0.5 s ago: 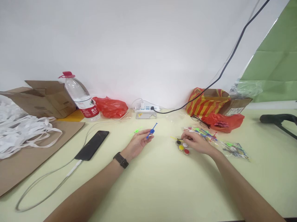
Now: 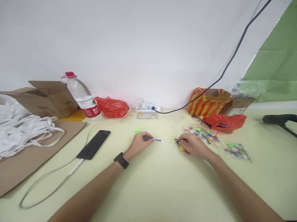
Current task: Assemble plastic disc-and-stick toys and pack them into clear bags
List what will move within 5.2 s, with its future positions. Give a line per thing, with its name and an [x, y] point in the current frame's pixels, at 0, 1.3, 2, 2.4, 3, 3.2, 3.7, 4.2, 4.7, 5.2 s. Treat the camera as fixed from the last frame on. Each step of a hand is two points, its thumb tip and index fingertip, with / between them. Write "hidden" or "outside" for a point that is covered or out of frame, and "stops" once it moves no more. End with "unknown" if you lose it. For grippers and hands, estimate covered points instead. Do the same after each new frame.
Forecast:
black plastic disc: [178, 142] [163, 154] stops
black plastic stick: [181, 140] [166, 153] [165, 147] [165, 149] [164, 150] [164, 150] [164, 149] [163, 154] stops
left hand: [155, 140]/[153, 140] [163, 157]/[159, 158] [164, 150]/[163, 147] [163, 149]/[162, 150] [163, 153]/[161, 154] [163, 151]/[162, 154] [165, 153]/[165, 149] [160, 140]/[159, 140] [159, 140]/[158, 141] [159, 141]/[158, 143]
right hand: [181, 143]/[180, 144] [165, 157]/[164, 158] [167, 149]/[165, 153] [165, 151]/[165, 153] [164, 151]/[166, 151] [163, 151]/[165, 151] [163, 152]/[166, 151] [168, 144]/[169, 147] [187, 128]/[187, 136] [192, 151]/[194, 151]

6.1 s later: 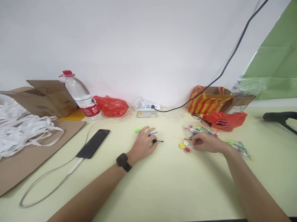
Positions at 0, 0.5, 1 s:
black plastic disc: [154, 141] [142, 134] hidden
black plastic stick: [156, 141] [144, 133] [147, 135]
left hand: [156, 143]/[157, 143] [145, 134]/[145, 134] [152, 140]/[154, 131]
right hand: [196, 149]/[198, 149] [198, 146]/[198, 146] [190, 144]/[187, 145]

